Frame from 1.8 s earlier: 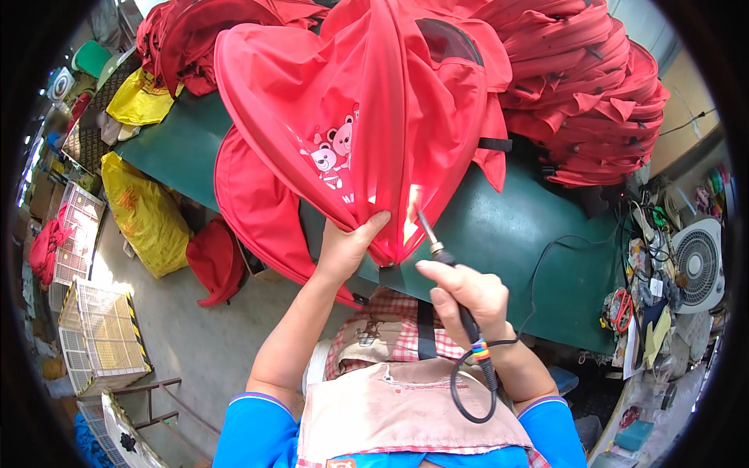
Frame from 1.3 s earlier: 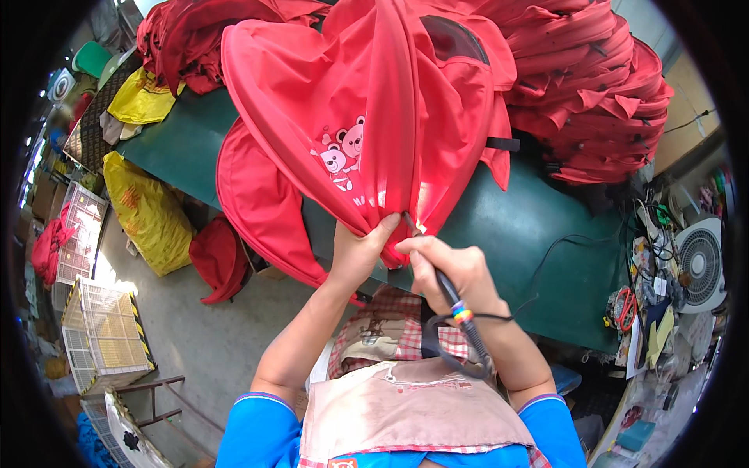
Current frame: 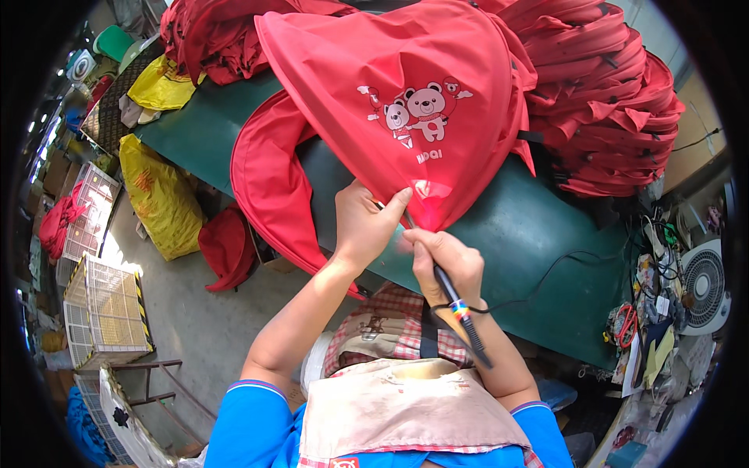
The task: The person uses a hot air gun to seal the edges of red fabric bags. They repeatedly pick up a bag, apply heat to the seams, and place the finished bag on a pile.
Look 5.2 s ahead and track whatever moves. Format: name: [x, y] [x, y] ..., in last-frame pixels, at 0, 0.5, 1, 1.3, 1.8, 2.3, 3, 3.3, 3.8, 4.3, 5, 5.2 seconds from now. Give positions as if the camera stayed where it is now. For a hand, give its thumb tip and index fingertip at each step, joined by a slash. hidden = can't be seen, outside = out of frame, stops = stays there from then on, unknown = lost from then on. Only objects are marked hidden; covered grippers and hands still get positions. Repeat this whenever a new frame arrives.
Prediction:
black soldering iron with rainbow band: [445, 281] [507, 139] [604, 127] [653, 191] [656, 178] [460, 147] [526, 142] [485, 113] [472, 260] [499, 242] [461, 212] [532, 234]
red fabric canopy with bear print: [404, 105] [392, 65] outside [521, 8] outside outside outside hidden hidden hidden hidden hidden
red fabric canopy with bear print: [269, 181] [269, 181] [269, 181] [269, 181] [274, 161] [310, 92] [347, 94] [349, 106] [363, 112] [367, 115] [373, 120] [377, 124]
left hand: [407, 191]/[402, 185] [362, 163]/[358, 142] outside [545, 30]/[541, 20] [288, 241]/[278, 242] [406, 221]/[361, 196] [341, 186]/[324, 165] [420, 209]/[413, 183] [416, 199]/[405, 179] [420, 210]/[413, 197] [386, 208]/[360, 174] [392, 189]/[366, 160]
right hand: [416, 243]/[410, 229] [498, 119]/[496, 111] [615, 164]/[607, 123] [661, 219]/[665, 194] [662, 192]/[655, 167] [393, 180]/[430, 166] [470, 127]/[497, 140] [424, 123]/[459, 127] [479, 271]/[460, 257] [483, 231]/[474, 250] [430, 199]/[461, 201] [505, 217]/[512, 216]

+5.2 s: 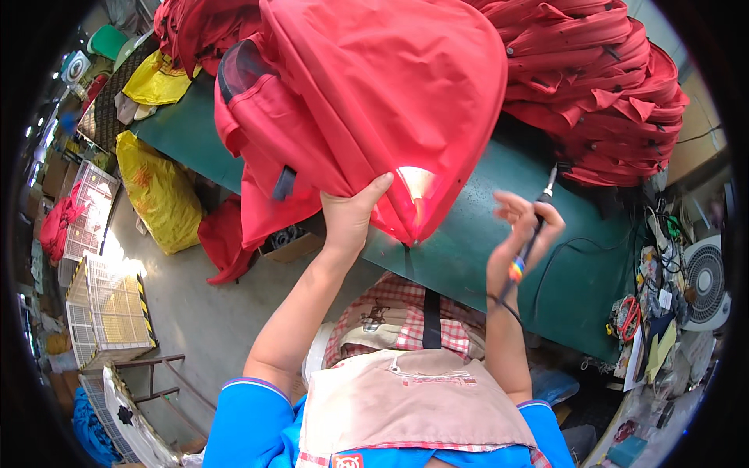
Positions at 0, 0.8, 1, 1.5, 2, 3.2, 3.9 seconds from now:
black soldering iron with rainbow band: [536, 222] [510, 205] [494, 49] outside [442, 57] [453, 280] [498, 245]
red fabric canopy with bear print: [369, 105] [362, 118] [350, 129] [314, 98] [350, 94] [366, 116] [369, 118]
left hand: [389, 175]/[362, 147] [398, 183]/[372, 157] [377, 254]/[363, 202] [207, 223]/[190, 224] [286, 176]/[324, 144] [393, 201]/[384, 184] [402, 206]/[390, 184]
right hand: [507, 205]/[514, 203] [476, 193]/[456, 210] [454, 46]/[464, 38] unknown

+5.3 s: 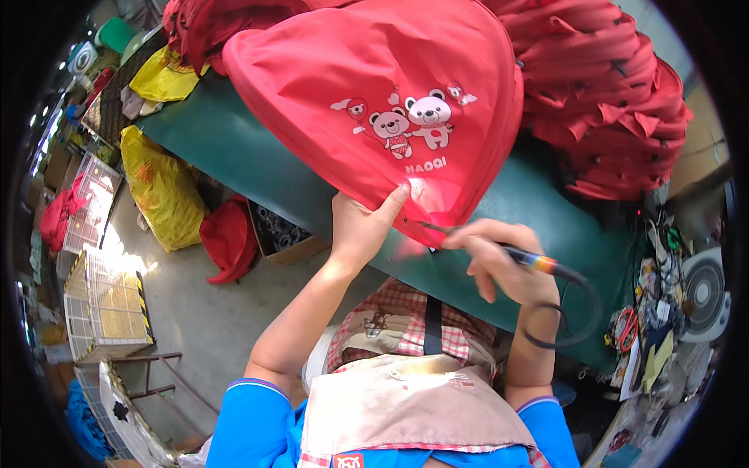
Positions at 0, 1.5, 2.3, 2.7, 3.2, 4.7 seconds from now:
black soldering iron with rainbow band: [497, 249] [602, 140] [574, 187] [571, 205] [574, 221] [569, 232]
red fabric canopy with bear print: [392, 105] [533, 22] stops
red fabric canopy with bear print: hidden outside [261, 16] outside [261, 1] [241, 63]
bunch of nested red fabric canopies: [211, 26] [211, 26] [279, 26] [282, 11] [276, 22] [221, 70]
left hand: [407, 189]/[399, 178] [363, 59]/[341, 39] [258, 65]/[252, 46] [250, 73]/[250, 58] [257, 109]/[253, 96] [213, 108]/[194, 110]
right hand: [471, 244]/[453, 253] [610, 165]/[607, 136] [571, 182]/[575, 180] [565, 193]/[568, 192] [569, 208]/[568, 205] [567, 233]/[565, 217]

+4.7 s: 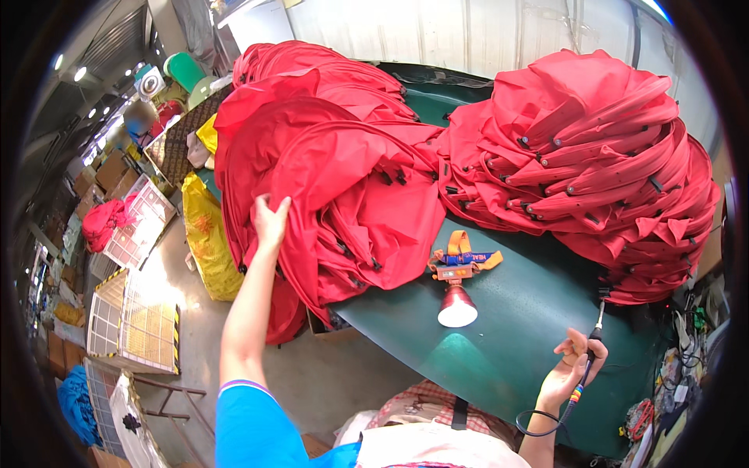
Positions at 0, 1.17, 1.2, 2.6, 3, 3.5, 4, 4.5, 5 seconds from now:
black soldering iron with rainbow band: [590, 353] [631, 356] [634, 358] [512, 386] [502, 385] [521, 340] [530, 344] [496, 399] [549, 375]
red fabric canopy with bear print: [322, 175] [575, 341] [563, 317] [466, 294] [466, 285] [478, 298] [490, 307] [486, 302] [460, 292]
left hand: [286, 199]/[267, 194] [430, 345]/[408, 302] [410, 339]/[381, 291] [475, 335]/[470, 311] [474, 333]/[469, 313] [471, 352]/[468, 329] [453, 338]/[436, 304] [472, 317]/[454, 286] [474, 326]/[453, 296]
right hand: [587, 356]/[588, 340] [570, 329]/[593, 348] [595, 326]/[615, 348] [498, 364]/[496, 361] [495, 364]/[488, 357] [503, 327]/[523, 332] [514, 328]/[527, 326] [487, 385]/[480, 377] [532, 366]/[514, 368]

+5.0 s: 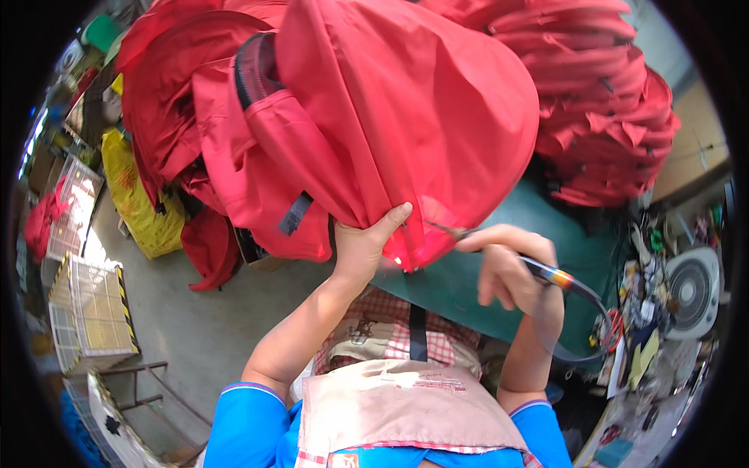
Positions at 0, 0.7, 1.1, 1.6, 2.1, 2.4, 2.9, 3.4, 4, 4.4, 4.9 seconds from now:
black soldering iron with rainbow band: [515, 257] [591, 3] [536, 62] [514, 134] [460, 316] [437, 302] [515, 230] [483, 274] [449, 283] [515, 172] [649, 208]
red fabric canopy with bear print: [374, 123] [337, 112] [352, 87] [378, 124] [379, 125] [386, 127] [390, 128] [413, 109] [431, 109] [410, 104] outside
left hand: [408, 209]/[378, 178] [177, 207]/[153, 212] [333, 177]/[365, 157] [393, 227]/[384, 189] [393, 219]/[382, 190] [397, 221]/[387, 198] [408, 229]/[397, 203] [396, 196]/[394, 188] [415, 192]/[407, 191] [391, 178]/[380, 146] outside
right hand: [491, 245]/[468, 252] outside [476, 58]/[509, 33] [479, 135]/[497, 126] [446, 308]/[439, 287] [423, 287]/[414, 273] [468, 233]/[475, 215] [456, 278]/[472, 242] [425, 267]/[416, 251] [501, 141]/[521, 142] [662, 239]/[661, 204]

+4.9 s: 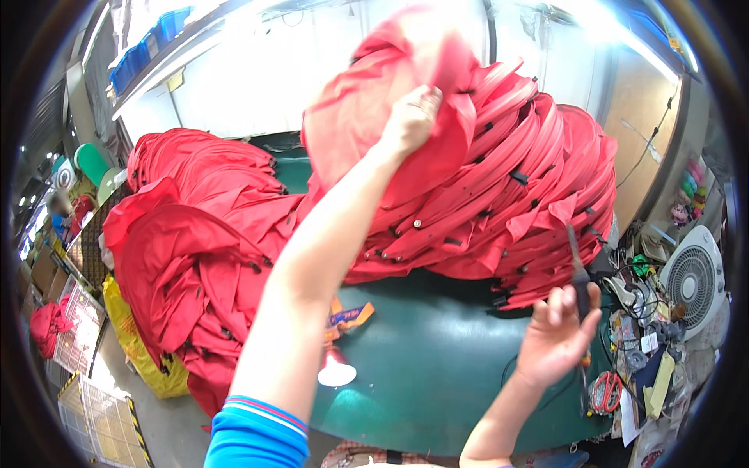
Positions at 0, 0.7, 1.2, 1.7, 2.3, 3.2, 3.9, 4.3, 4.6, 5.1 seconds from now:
black soldering iron with rainbow band: [582, 298] [603, 306] [549, 316] [494, 346] [420, 374] [399, 332] [400, 441] [402, 420] [388, 388] [409, 387]
red fabric canopy with bear print: [392, 111] [405, 131] [405, 131] [405, 131] [405, 131] [405, 131] hidden hidden hidden hidden
red fabric canopy with bear print: [181, 269] [193, 274] [191, 268] [203, 294] [209, 286] [287, 310] [294, 309] [292, 317] [293, 317] [307, 315]
left hand: [437, 94]/[435, 99] [178, 318]/[160, 313] [163, 341]/[167, 345] [215, 368]/[181, 371] [297, 362]/[255, 345] [308, 380]/[311, 359] [355, 381]/[345, 361] [355, 389]/[349, 372] [334, 394]/[328, 379] [320, 385]/[290, 356]
right hand: [605, 320]/[596, 285] [607, 318]/[598, 321] [564, 319]/[553, 293] [527, 344]/[501, 339] [403, 377]/[402, 363] [360, 321]/[389, 331] [388, 433]/[377, 420] [379, 416]/[376, 417] [357, 374]/[373, 365] [389, 375]/[398, 369]

